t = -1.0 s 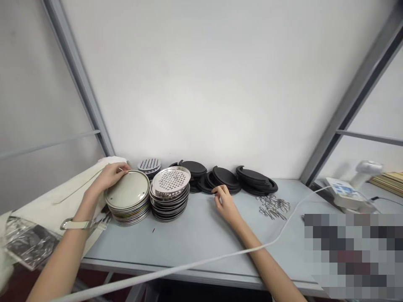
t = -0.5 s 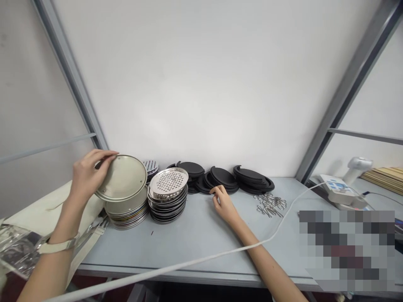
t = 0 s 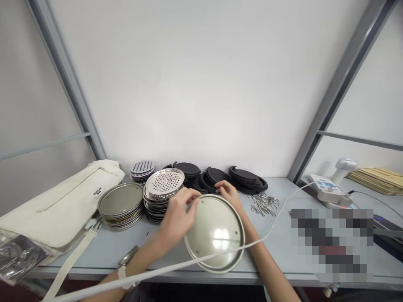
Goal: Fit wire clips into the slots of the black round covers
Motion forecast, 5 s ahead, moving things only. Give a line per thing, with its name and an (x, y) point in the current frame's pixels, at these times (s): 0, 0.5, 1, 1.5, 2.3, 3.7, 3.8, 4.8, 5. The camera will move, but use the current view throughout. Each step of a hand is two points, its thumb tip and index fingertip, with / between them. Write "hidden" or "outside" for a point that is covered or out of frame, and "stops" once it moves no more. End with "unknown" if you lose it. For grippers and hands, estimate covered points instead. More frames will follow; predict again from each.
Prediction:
olive-gold round metal tray: (214, 233) (223, 226) (219, 225) stops
small gray spiked metal disc: (142, 167) (142, 167) (142, 167) (142, 167) (145, 166) (144, 165) (145, 161) (218, 212) (219, 213)
left hand: (196, 198)/(202, 197) (208, 205)/(214, 206) (207, 206)/(214, 205) (142, 153)/(141, 153) (144, 172)/(142, 170) (143, 164)/(144, 164) (143, 158)/(143, 159) (210, 221)/(218, 220) (210, 219)/(217, 219)
right hand: (220, 188)/(218, 187) (240, 182)/(239, 180) (229, 185)/(227, 184) (228, 186)/(226, 186) (229, 187)/(226, 187) (227, 190)/(224, 190) (227, 190)/(225, 190) (232, 197)/(231, 201) (228, 201)/(228, 203)

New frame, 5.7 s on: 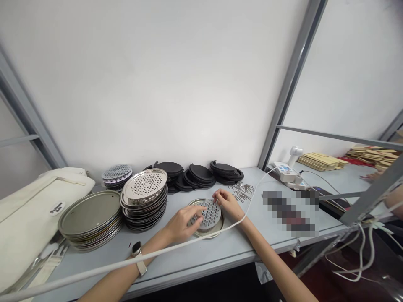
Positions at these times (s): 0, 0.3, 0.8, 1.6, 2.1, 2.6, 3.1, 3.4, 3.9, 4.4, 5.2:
small gray spiked metal disc: (206, 215) (207, 215) (206, 215) (205, 213) (205, 215) (204, 213) (203, 216) (204, 220) (205, 223) stops
left hand: (199, 218)/(206, 210) (186, 206)/(193, 202) (186, 209)/(194, 204) (186, 209)/(194, 204) (185, 210)/(195, 204) (186, 210)/(195, 205) (192, 208)/(197, 204) (193, 205)/(196, 206) (203, 219)/(208, 206) stops
right hand: (214, 192)/(214, 198) (216, 193)/(215, 198) (215, 194)/(215, 199) (207, 203)/(209, 200) (207, 204)/(207, 203) (209, 198)/(208, 202) (213, 194)/(210, 199) (211, 203)/(209, 203) (209, 198)/(208, 205) (207, 204)/(204, 207) (210, 202)/(207, 203)

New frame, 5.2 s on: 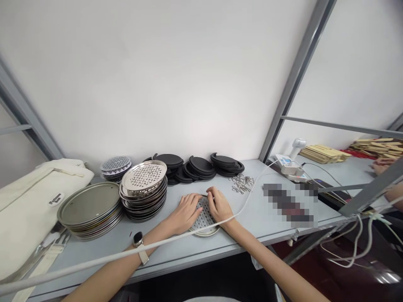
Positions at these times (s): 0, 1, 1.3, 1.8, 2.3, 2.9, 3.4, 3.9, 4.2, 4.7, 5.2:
left hand: (202, 208)/(206, 199) (198, 205)/(199, 191) (198, 205)/(199, 191) (199, 206)/(202, 197) (199, 204)/(203, 199) (200, 205)/(204, 199) (200, 205)/(205, 199) (208, 218)/(204, 198) stops
right hand: (210, 193)/(206, 194) (211, 192)/(207, 193) (207, 196)/(205, 200) (206, 195)/(203, 199) (205, 196)/(202, 198) (205, 196)/(202, 198) (205, 195)/(202, 198) (207, 192)/(204, 196) (204, 201)/(199, 201) (204, 198)/(201, 194) (204, 198)/(201, 195)

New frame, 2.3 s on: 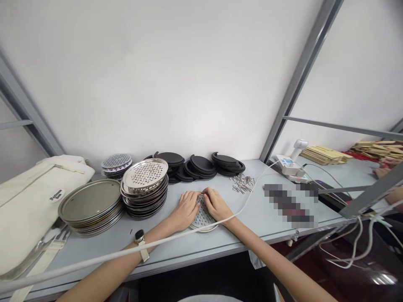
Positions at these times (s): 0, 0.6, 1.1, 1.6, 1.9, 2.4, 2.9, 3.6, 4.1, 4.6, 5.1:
left hand: (199, 202)/(204, 198) (201, 204)/(205, 198) (201, 204)/(205, 198) (209, 217)/(205, 197) (209, 216)/(205, 196) (209, 216)/(206, 196) (208, 214)/(206, 196) (208, 213)/(207, 197) (208, 212)/(208, 197) (206, 210)/(207, 195) (203, 208)/(207, 200)

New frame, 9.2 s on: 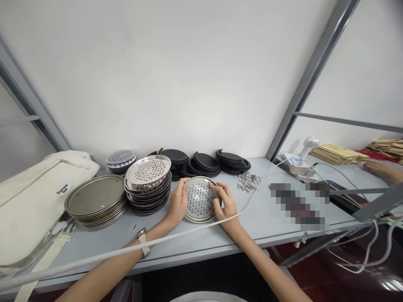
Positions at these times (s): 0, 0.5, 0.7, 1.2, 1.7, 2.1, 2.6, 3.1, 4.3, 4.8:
olive-gold round metal tray: (201, 200) (204, 202) (204, 202) (205, 201) (205, 201) (205, 205) (205, 208) stops
small gray spiked metal disc: (201, 200) (205, 201) (204, 201) (204, 200) (203, 199) (203, 204) (203, 207) (203, 210) (201, 208) (200, 211)
left hand: (187, 184)/(191, 182) (192, 184)/(197, 184) (191, 184)/(197, 184) (192, 193)/(199, 185) (193, 191)/(199, 183) (192, 185)/(197, 185) (191, 191)/(194, 188) (209, 211)/(216, 198) (198, 200)/(200, 191) (198, 202)/(200, 189)
right hand: (217, 197)/(209, 186) (217, 188)/(215, 188) (215, 186)/(214, 188) (219, 186)/(218, 190) (219, 185)/(217, 188) (215, 186)/(217, 182) (207, 198)/(209, 189) (219, 187)/(216, 188) (208, 196)/(205, 186) (168, 163)/(175, 171)

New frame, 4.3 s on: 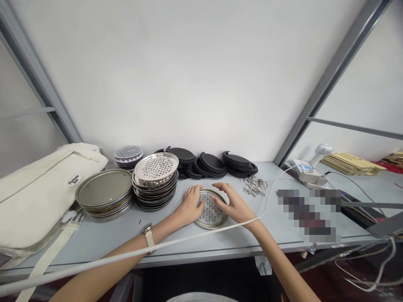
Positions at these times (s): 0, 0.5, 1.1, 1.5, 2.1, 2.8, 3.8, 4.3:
shiny perforated metal lid: (156, 168) (156, 169) (168, 150) (222, 174) (209, 194) (209, 204) stops
left hand: (203, 201)/(205, 191) (203, 203)/(205, 190) (205, 202)/(205, 191) (191, 178)/(201, 185) (193, 183)/(196, 182) unknown
right hand: (214, 197)/(212, 187) (176, 161)/(182, 170) (192, 149)/(196, 157) (239, 186)/(239, 190) (220, 214)/(221, 203) (226, 189)/(229, 187) (224, 193)/(224, 194) (223, 193)/(224, 197)

